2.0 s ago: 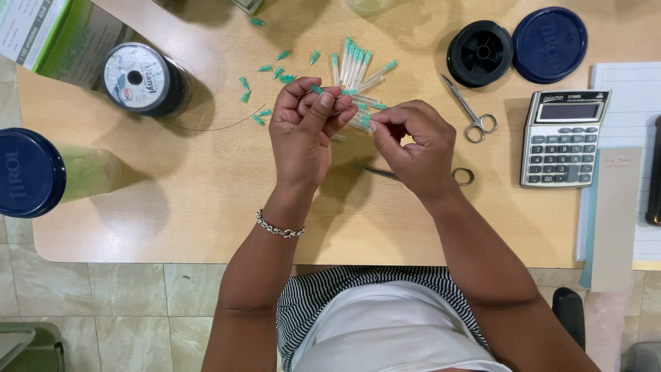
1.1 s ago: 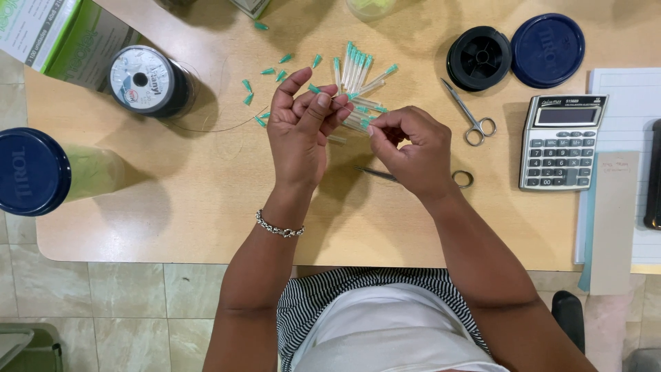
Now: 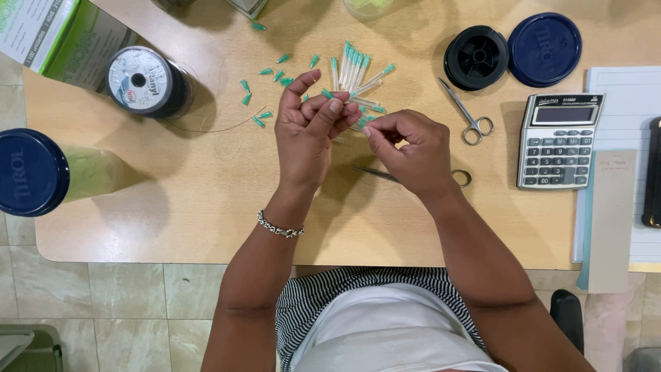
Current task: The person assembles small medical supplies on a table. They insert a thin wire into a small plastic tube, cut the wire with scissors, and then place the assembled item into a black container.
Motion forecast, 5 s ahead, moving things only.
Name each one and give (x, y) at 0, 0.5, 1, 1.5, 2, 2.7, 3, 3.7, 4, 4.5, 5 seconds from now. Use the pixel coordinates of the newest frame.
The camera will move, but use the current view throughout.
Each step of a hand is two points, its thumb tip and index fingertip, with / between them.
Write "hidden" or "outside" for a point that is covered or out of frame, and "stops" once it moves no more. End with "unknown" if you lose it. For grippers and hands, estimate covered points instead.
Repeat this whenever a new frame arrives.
needle with teal hub: (328, 95) (384, 137) (378, 131) (385, 138) (384, 137) (386, 139) (384, 136) (383, 136) (384, 136) (384, 137) (355, 116)
thin yellowish thread: (362, 126) (394, 116) (390, 121) (387, 127) (402, 110) (393, 121) (403, 105) (387, 122) (385, 125) (386, 121) hidden
left hand: (335, 101)/(316, 75) (386, 146)/(377, 104) (379, 142)/(378, 123) (389, 147)/(385, 134) (387, 146)/(384, 130) (389, 147)/(388, 134) (386, 147)/(384, 132) (386, 144)/(384, 129) (386, 143)/(385, 129) (386, 145)/(385, 130) (351, 111)/(349, 109)
right hand: (369, 128)/(371, 125) (406, 103)/(405, 101) (451, 75)/(460, 66) (384, 123)/(388, 109) (420, 88)/(446, 76) (395, 109)/(400, 104) (425, 83)/(436, 73) (389, 112)/(390, 110) (385, 118)/(388, 115) (390, 111)/(390, 111) (436, 149)/(427, 127)

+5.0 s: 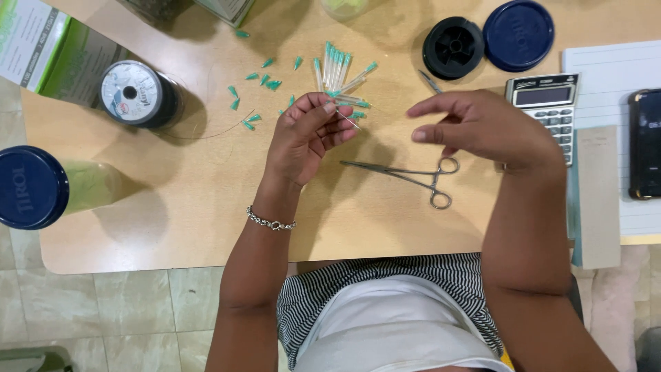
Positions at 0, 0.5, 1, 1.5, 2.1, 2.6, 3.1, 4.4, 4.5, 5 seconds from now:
steel forceps: (403, 175) (408, 170) (415, 174) (365, 169) (359, 153) (358, 152) (359, 153) (359, 155) (359, 157) (364, 163)
needle with teal hub: (337, 111) (333, 101) (328, 99) (330, 97) (328, 96) (329, 98) (328, 98) (324, 98) (325, 96) (329, 102)
left hand: (332, 106)/(331, 105) (328, 102)/(326, 97) (323, 98)/(318, 96) (326, 103)/(320, 100) (326, 102)/(321, 100) (324, 101)/(325, 98) (323, 100)/(325, 102) (324, 105)/(327, 105) (322, 103)/(323, 106) (332, 109)/(335, 107)
right hand: (417, 136)/(408, 117) (439, 204)/(437, 170) (452, 202)/(456, 178) (365, 238)/(367, 208) (355, 204)/(360, 197) (349, 205)/(361, 198) (350, 208)/(369, 196) (355, 205)/(370, 205) (348, 202)/(371, 200) (354, 221)/(371, 211)

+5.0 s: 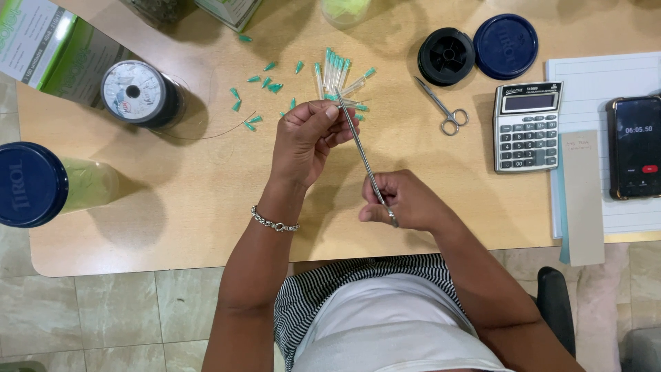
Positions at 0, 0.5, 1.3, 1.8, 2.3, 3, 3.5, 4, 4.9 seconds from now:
steel forceps: (366, 162) (378, 177) stops
needle with teal hub: (335, 101) (326, 91) (381, 137) hidden hidden (263, 20) stops
left hand: (337, 109)/(340, 107) (323, 97)/(329, 91) (379, 137)/(379, 139) (228, 80)/(232, 76) (204, 79)/(200, 71) (356, 117)/(349, 121) (347, 114)/(342, 113) (359, 122)/(358, 117) (362, 127)/(362, 123)
right hand: (356, 219)/(372, 210) (413, 201)/(411, 174) (388, 134)/(391, 133) (657, 56)/(658, 64) (634, 37)/(639, 38) (370, 111)/(373, 114) (367, 108)/(366, 89) (364, 114)/(381, 104) (368, 117)/(384, 106)

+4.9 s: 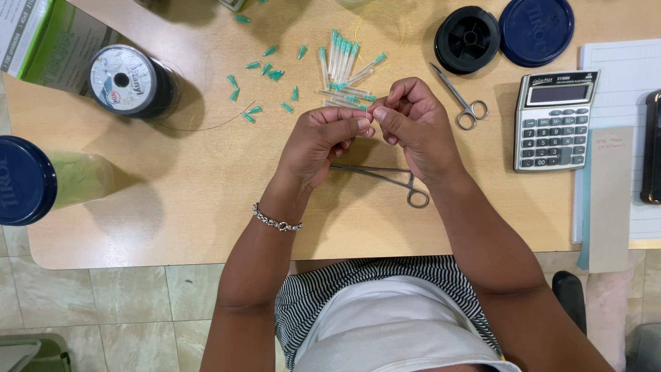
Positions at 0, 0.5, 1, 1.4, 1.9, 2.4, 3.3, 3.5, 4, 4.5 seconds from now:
steel forceps: (384, 176) (384, 176) (384, 176) (384, 176) (384, 176) (384, 176) (377, 174) (378, 173) (401, 178) (376, 140)
thin yellowish thread: (371, 117) (379, 123) (378, 123) (378, 124) (378, 125) (380, 124) (363, 126) (361, 124) (356, 117) (359, 110)
left hand: (369, 123)/(369, 117) (378, 137)/(378, 129) (376, 138)/(378, 130) (377, 137)/(377, 129) (376, 137)/(376, 129) (378, 138)/(378, 130) (360, 119)/(361, 114) (357, 115)/(356, 111) (351, 110)/(351, 104) (353, 111)/(354, 105)
right hand: (377, 111)/(394, 99) (385, 106)/(377, 103) (383, 107)/(381, 111) (383, 110)/(379, 111) (381, 109)/(381, 114) (386, 100)/(386, 107) (415, 193)/(411, 164) (422, 198)/(417, 168) (445, 201)/(446, 186) (403, 217)/(363, 193)

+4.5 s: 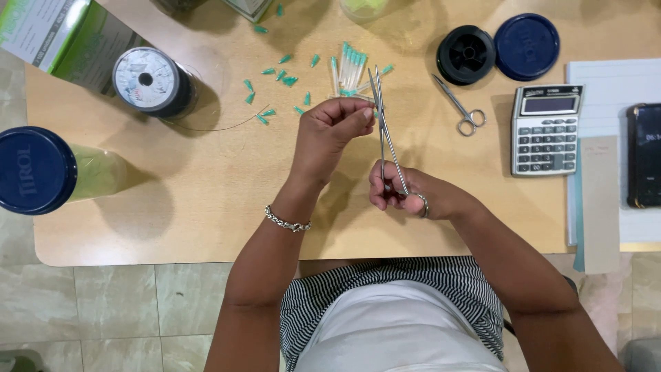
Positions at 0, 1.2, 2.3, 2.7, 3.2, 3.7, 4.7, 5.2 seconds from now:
thin yellowish thread: (374, 110) (371, 110) (375, 112) (365, 102) (376, 114) (375, 117) (373, 123) (370, 120)
left hand: (369, 111)/(369, 105) (366, 118)/(367, 107) (371, 117)/(373, 110) (359, 104)/(360, 98) (374, 114)/(377, 110) (373, 118)/(375, 115) (374, 125)/(372, 122) (371, 123)/(369, 119)
right hand: (417, 207)/(374, 191) (431, 185)/(390, 194) (440, 188)/(391, 196) (435, 194)/(380, 199) (444, 180)/(385, 196) (459, 172)/(393, 199) (457, 170)/(399, 201) (445, 169)/(407, 197)

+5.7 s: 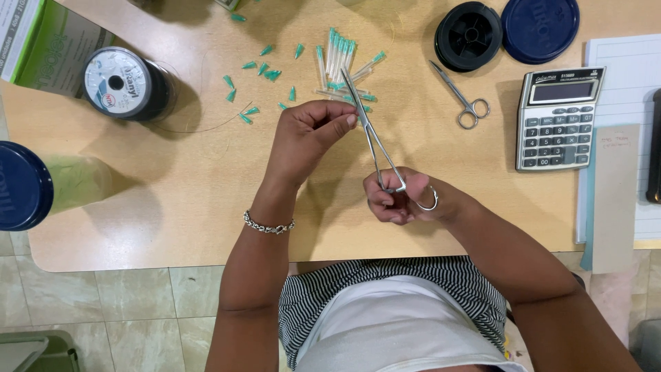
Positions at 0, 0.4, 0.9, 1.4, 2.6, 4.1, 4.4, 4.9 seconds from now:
steel forceps: (375, 141) (375, 140) (377, 139) (378, 141) (412, 168) (417, 175) (416, 175) (431, 167)
thin yellowish thread: (357, 116) (357, 116) (358, 116) (358, 118) (368, 126) (371, 135) (371, 135) (358, 127)
left hand: (356, 119)/(355, 112) (358, 117)/(356, 110) (358, 119)/(357, 110) (357, 120)/(355, 110) (366, 137)/(368, 132) (371, 144)/(370, 137) (368, 146)/(370, 139) (352, 134)/(356, 124)
right hand: (431, 174)/(390, 202) (427, 176)/(394, 200) (434, 172)/(395, 201) (422, 175)/(400, 202) (426, 227)/(451, 217) (426, 232)/(457, 217) (421, 233)/(453, 216) (448, 233)/(466, 194)

